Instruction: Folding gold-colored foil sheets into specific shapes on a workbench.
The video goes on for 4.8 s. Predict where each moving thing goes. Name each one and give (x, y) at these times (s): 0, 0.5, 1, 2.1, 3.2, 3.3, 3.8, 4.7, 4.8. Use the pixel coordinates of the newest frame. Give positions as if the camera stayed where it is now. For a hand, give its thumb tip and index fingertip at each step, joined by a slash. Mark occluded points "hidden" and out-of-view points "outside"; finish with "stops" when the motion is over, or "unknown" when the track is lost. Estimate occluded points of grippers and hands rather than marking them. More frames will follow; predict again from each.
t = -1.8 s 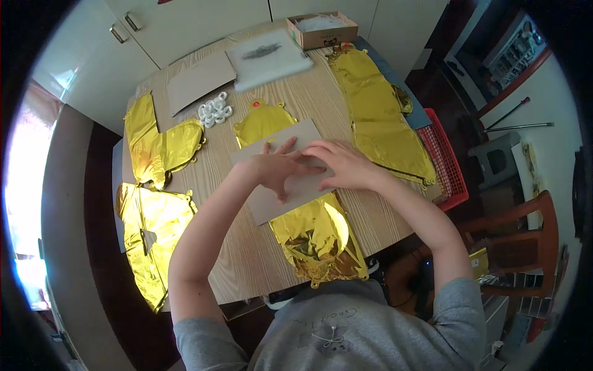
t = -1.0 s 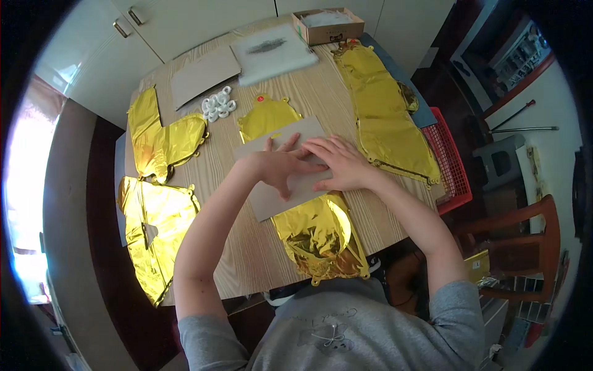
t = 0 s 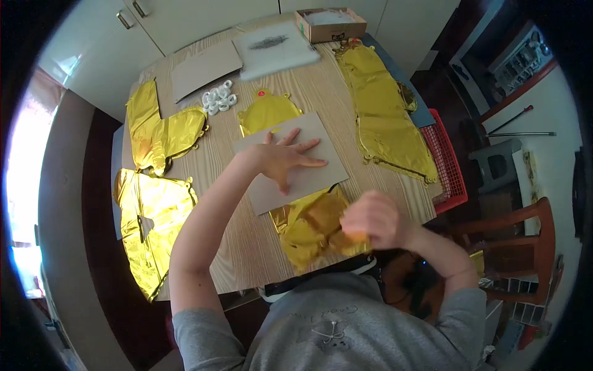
long gold foil balloon with red dots: (306, 209) (289, 153) (290, 154) (284, 149) (282, 148) (283, 146) stops
left hand: (278, 192)/(323, 165) (273, 159)/(275, 151) (267, 176)/(273, 165) (323, 233)/(318, 187) stops
right hand: (352, 229)/(347, 227) (301, 128)/(304, 118) (300, 132)/(303, 120) (300, 130)/(305, 122) (307, 150)/(307, 109) (302, 140)/(304, 104) (295, 127)/(301, 111) (296, 119)/(294, 117) (298, 118)/(294, 113)

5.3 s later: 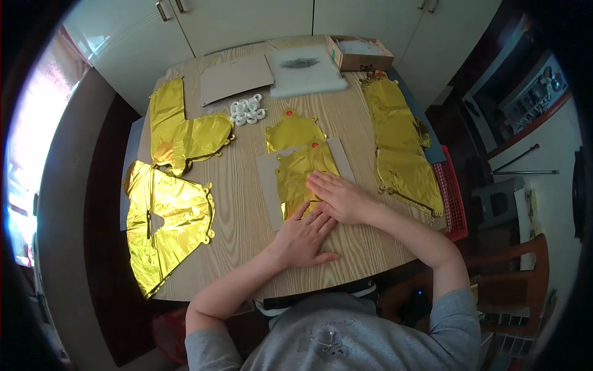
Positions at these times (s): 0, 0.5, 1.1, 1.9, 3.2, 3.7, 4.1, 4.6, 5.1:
long gold foil balloon with red dots: (302, 165) (302, 166) (302, 164) (302, 161) (306, 211) stops
gray cardboard sheet: (307, 180) (307, 180) (307, 180) (307, 180) (307, 229) (306, 229) (305, 228) (363, 134) (366, 158)
left hand: (337, 257)/(333, 214) (338, 256)/(337, 211) (338, 258)/(335, 216) (317, 247)/(313, 205) (330, 306)/(323, 270) (334, 300)/(330, 262) (338, 298)/(338, 258) stops
right hand: (319, 204)/(311, 181) (316, 172)/(318, 144) (297, 214)/(280, 198) (291, 199)/(278, 169) (322, 195)/(328, 176) (336, 197)/(341, 180) (337, 194)/(336, 182) (407, 120)/(404, 116) (390, 159)/(390, 149)

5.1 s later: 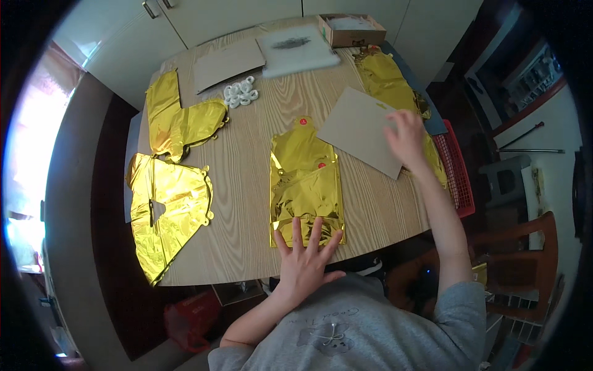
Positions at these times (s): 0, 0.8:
right hand: (389, 131)/(388, 121) (329, 204)/(327, 185)

